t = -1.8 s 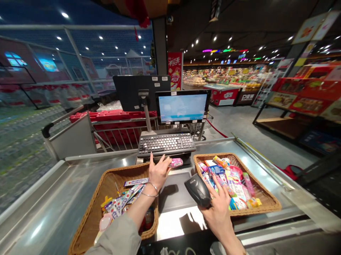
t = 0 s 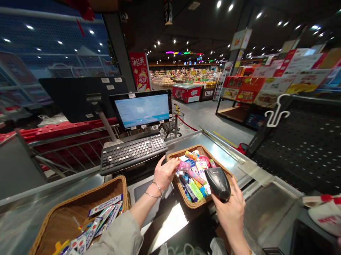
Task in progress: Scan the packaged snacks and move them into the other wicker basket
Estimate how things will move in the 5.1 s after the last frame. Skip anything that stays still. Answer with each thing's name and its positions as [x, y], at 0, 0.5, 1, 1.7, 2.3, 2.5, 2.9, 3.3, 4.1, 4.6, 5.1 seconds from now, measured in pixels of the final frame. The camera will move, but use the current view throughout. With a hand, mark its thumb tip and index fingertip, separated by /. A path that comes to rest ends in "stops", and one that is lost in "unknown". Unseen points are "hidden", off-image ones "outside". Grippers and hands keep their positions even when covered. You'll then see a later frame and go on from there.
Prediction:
black handheld barcode scanner: [218, 183] [223, 184] [195, 178] [157, 189] [145, 199] [145, 201] [146, 201] [148, 200] [148, 200] [149, 200] [151, 199]
pink candy packet: [183, 166] [191, 176] stops
egg-shaped cartoon candy: hidden hidden hidden hidden outside outside outside outside [101, 230] [101, 220] [119, 216]
left hand: [176, 168]/[181, 162] [188, 171]/[190, 156] [168, 177]/[165, 161] [127, 207]/[119, 189] [88, 250]/[87, 225] outside/[86, 232] outside/[112, 252] outside [105, 233]/[106, 218] [104, 227]/[102, 213] [123, 221]/[120, 206]
right hand: [212, 190]/[219, 181] [217, 189]/[222, 184] [189, 187]/[195, 176] [155, 199]/[159, 189] [144, 210]/[147, 201] [143, 212]/[146, 203] [144, 213]/[147, 205] [146, 212]/[149, 204] [147, 212]/[149, 202] [149, 211]/[150, 200] [151, 209]/[152, 200]

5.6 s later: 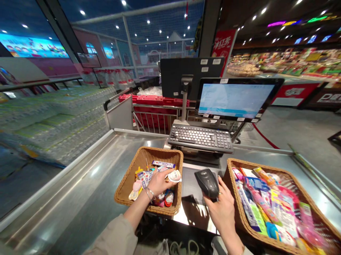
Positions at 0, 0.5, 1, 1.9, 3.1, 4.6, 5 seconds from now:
black handheld barcode scanner: [207, 183] [206, 184] [208, 186] [215, 191] [218, 192] [228, 193] [234, 197]
egg-shaped cartoon candy: [174, 176] [174, 175] [180, 165] [196, 162] [201, 161] [208, 162] [213, 163]
left hand: [175, 183]/[175, 171] [173, 181]/[175, 170] [178, 170]/[182, 159] [192, 167]/[197, 156] [197, 165]/[203, 155] [201, 165]/[211, 157] [205, 166]/[215, 158]
right hand: [206, 192]/[208, 185] [205, 192]/[207, 185] [210, 196]/[211, 186] [218, 200]/[218, 187] [223, 202]/[219, 191] [232, 201]/[231, 190] [238, 205]/[239, 193]

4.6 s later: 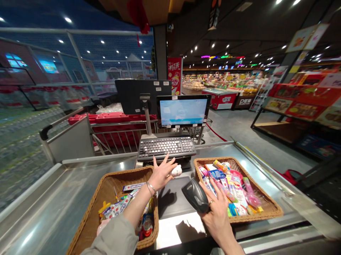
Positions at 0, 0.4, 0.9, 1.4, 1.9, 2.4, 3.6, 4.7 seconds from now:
black handheld barcode scanner: [196, 195] [200, 196] [213, 200] [225, 201] [238, 200] [250, 201] [214, 185] [180, 187]
egg-shaped cartoon candy: [176, 171] [179, 171] [189, 171] [197, 172] [207, 174] [218, 177] [245, 199] [245, 199]
left hand: [172, 175]/[178, 165] [175, 176]/[181, 165] [185, 176]/[192, 166] [193, 177]/[202, 167] [204, 178]/[214, 170] [214, 179]/[227, 173] [188, 177]/[187, 160] [147, 192]/[145, 176]
right hand: [200, 201]/[197, 190] [205, 202]/[203, 191] [215, 208]/[216, 194] [224, 208]/[230, 195] [235, 207]/[244, 195] [247, 207]/[256, 196] [210, 193]/[216, 184] [178, 196]/[180, 190]

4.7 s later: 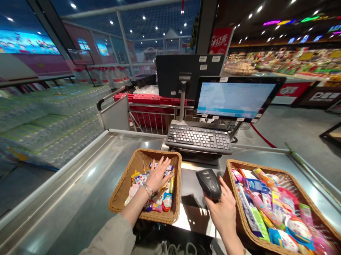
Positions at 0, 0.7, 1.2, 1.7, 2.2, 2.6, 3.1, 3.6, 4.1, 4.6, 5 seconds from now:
black handheld barcode scanner: [209, 184] [204, 184] [206, 186] [206, 187] [205, 187] [206, 188] [203, 186] [201, 186] [204, 187] [205, 188] [206, 188]
egg-shaped cartoon candy: [167, 202] [167, 202] [167, 202] [167, 202] [167, 206] [168, 204] [165, 194] [158, 183] [156, 184] [153, 183] [155, 180]
left hand: [172, 175]/[172, 160] [164, 185]/[168, 172] [166, 202]/[173, 192] [167, 212]/[169, 200] [166, 205]/[168, 203] [166, 202]/[170, 201] [164, 200]/[169, 192] [158, 189]/[162, 180] [157, 192]/[160, 181] [157, 188]/[157, 182] [156, 184]/[159, 176]
right hand: [206, 192]/[208, 186] [201, 193]/[204, 187] [203, 194]/[206, 189] [202, 195]/[205, 190] [202, 194]/[204, 189] [202, 194]/[206, 188] [201, 194]/[203, 187] [199, 194]/[201, 187] [202, 195]/[204, 188] [203, 196]/[205, 189] [204, 197]/[206, 191]

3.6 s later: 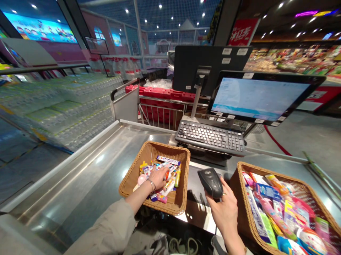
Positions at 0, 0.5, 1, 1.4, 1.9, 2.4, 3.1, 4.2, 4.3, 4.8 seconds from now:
black handheld barcode scanner: [210, 183] [214, 185] [215, 186] [216, 186] [215, 185] [217, 185] [222, 190] [225, 194] [227, 194] [230, 199]
egg-shaped cartoon candy: [166, 175] [164, 176] [161, 175] [163, 172] [174, 164] [190, 160] [209, 161] [213, 162] [213, 162] [216, 163]
left hand: [165, 181]/[169, 173] [163, 183]/[167, 174] [163, 180]/[164, 175] [163, 176]/[166, 169] [173, 168]/[174, 157] [188, 166]/[188, 154] [204, 167]/[207, 155] [207, 165]/[212, 155] [208, 166]/[213, 155] [209, 167]/[215, 157]
right hand: [208, 191]/[210, 185] [211, 192]/[213, 186] [212, 193]/[215, 187] [213, 194]/[215, 189] [213, 193]/[217, 183] [219, 197]/[218, 189] [229, 201]/[225, 187] [231, 204]/[229, 195] [232, 205]/[230, 195] [237, 209]/[234, 197]

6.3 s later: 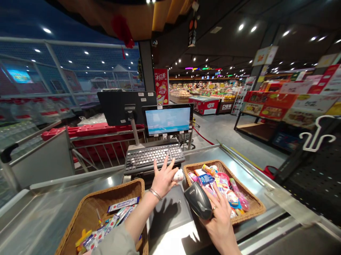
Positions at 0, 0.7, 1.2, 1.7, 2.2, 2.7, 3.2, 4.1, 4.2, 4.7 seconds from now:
black handheld barcode scanner: [198, 200] [219, 202] [232, 202] [236, 199] [220, 194] [199, 193] [182, 196] [160, 204] [159, 204] [161, 200]
egg-shaped cartoon candy: [178, 176] [193, 177] [203, 178] [204, 176] [217, 182] [234, 189] [234, 189] [234, 189] [234, 189] hidden
left hand: [179, 182]/[179, 169] [195, 184]/[197, 171] [203, 183]/[208, 173] [204, 177]/[210, 166] [189, 179]/[192, 167] [171, 187]/[173, 173] [155, 197]/[157, 182] [123, 223]/[123, 206] [122, 226]/[123, 208] [126, 227]/[125, 219]
right hand: [201, 206]/[202, 192] [219, 210]/[223, 195] [230, 210]/[237, 197] [232, 205]/[242, 196] [216, 202]/[224, 192] [196, 203]/[202, 191] [181, 206]/[186, 193] [160, 212]/[162, 203] [159, 212]/[161, 203] [160, 208]/[163, 200]

